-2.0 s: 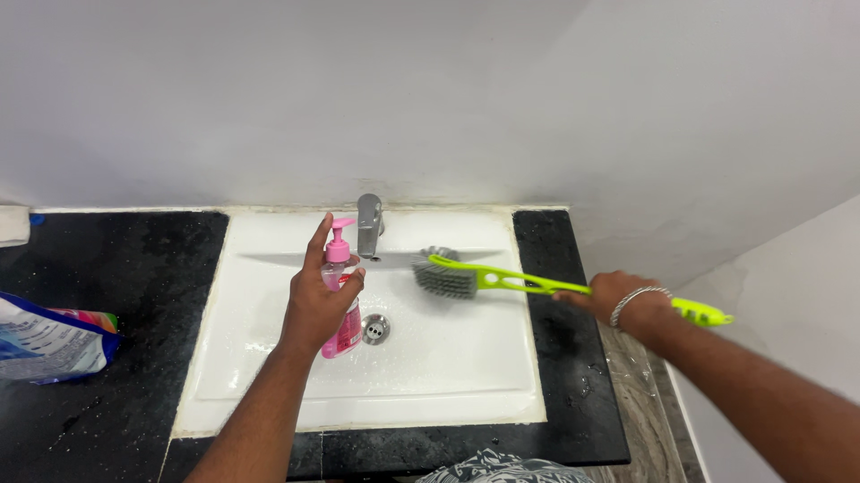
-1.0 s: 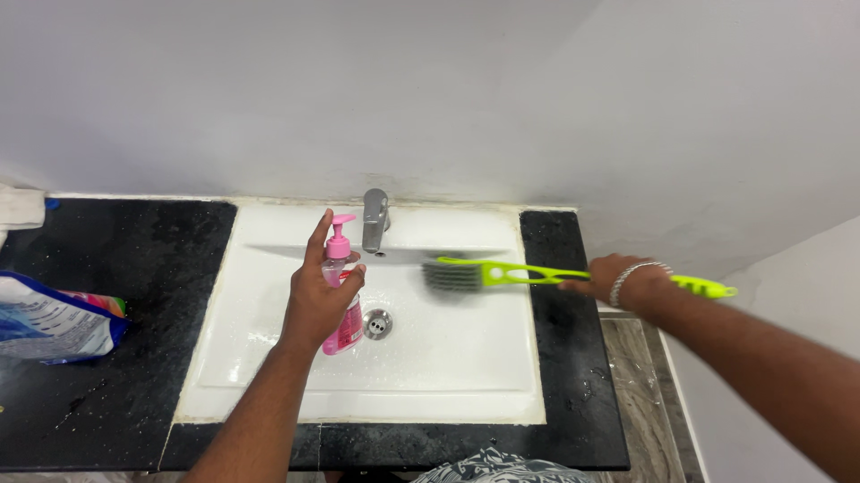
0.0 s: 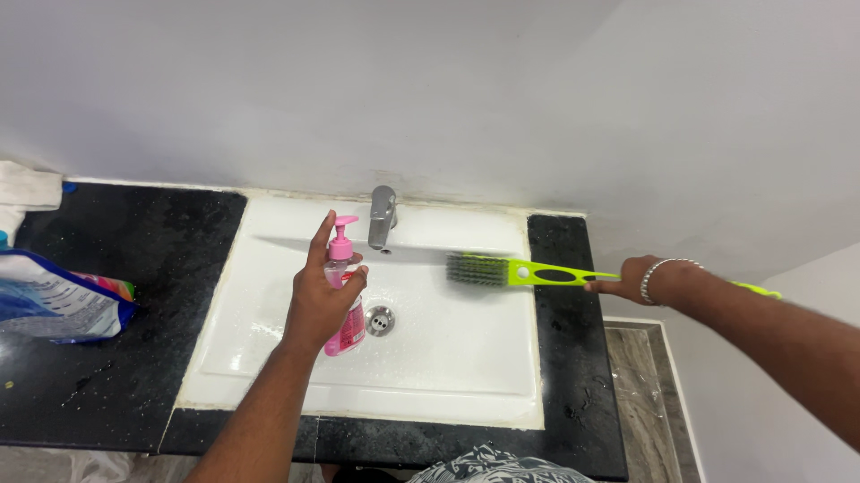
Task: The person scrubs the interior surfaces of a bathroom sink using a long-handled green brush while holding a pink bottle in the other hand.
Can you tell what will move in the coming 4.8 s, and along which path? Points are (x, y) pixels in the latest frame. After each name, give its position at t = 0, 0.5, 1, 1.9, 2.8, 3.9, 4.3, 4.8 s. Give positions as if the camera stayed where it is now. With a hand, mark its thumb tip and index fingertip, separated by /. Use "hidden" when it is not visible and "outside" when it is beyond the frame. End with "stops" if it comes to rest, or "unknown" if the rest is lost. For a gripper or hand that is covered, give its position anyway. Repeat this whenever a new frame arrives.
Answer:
pink pump soap bottle: (345, 286) (355, 287) (363, 292) (347, 308) (331, 324) (268, 342) (229, 350) (167, 342)
long-handled green scrub brush: (589, 276) (645, 281) (632, 353) (625, 292) (652, 352) (471, 381) (508, 356) (398, 377)
left hand: (365, 273)/(330, 213) (375, 275)/(342, 215) (385, 281)/(353, 218) (370, 295)/(335, 235) (353, 309)/(313, 252) (290, 324)/(240, 268) (250, 332)/(194, 279) (191, 323)/(121, 276)
right hand: (585, 287)/(642, 300) (653, 293)/(687, 297) (654, 360)/(647, 345) (645, 310)/(660, 309) (677, 365)/(681, 351) (489, 387)/(508, 389) (523, 359)/(545, 354) (412, 385)/(438, 390)

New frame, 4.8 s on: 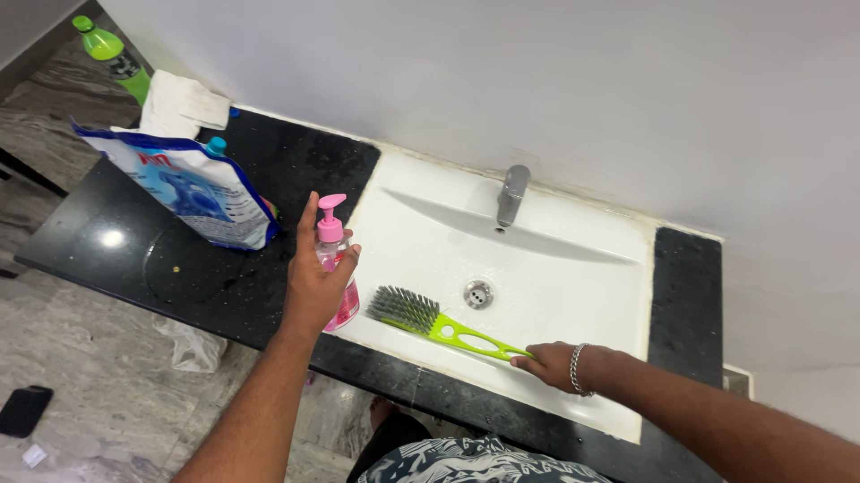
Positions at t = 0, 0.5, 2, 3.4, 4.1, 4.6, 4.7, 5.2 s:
pink pump soap bottle: (336, 263) (291, 254) (278, 250) (307, 245) (352, 245) (363, 267) (370, 269) (389, 283)
long-handled green scrub brush: (500, 350) (505, 339) (482, 266) (604, 311) (590, 357) (572, 339) (569, 335) (560, 332)
left hand: (356, 251)/(312, 195) (312, 243)/(262, 186) (301, 241)/(259, 182) (328, 236)/(289, 178) (375, 238)/(341, 178) (386, 257)/(350, 197) (394, 260)/(357, 200) (413, 273)/(374, 212)
right hand: (517, 361)/(535, 373) (520, 350)/(538, 360) (491, 280)/(504, 285) (617, 329)/(635, 338) (600, 372)/(617, 374) (585, 352)/(603, 351) (578, 350)/(597, 346) (566, 348)/(586, 346)

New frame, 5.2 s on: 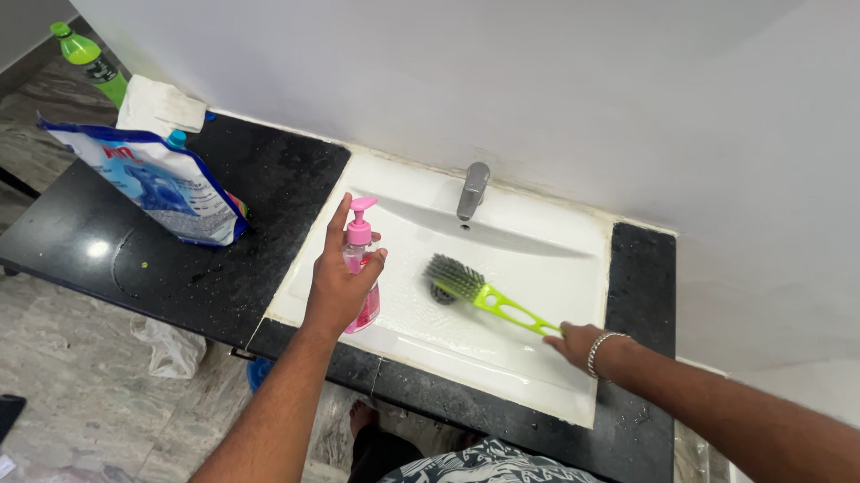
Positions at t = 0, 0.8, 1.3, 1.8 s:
long-handled green scrub brush: (537, 323) (551, 295) (558, 306) (542, 322)
right hand: (543, 338)/(564, 337) (562, 311)/(580, 310) (568, 319)/(587, 319) (548, 336)/(568, 336)

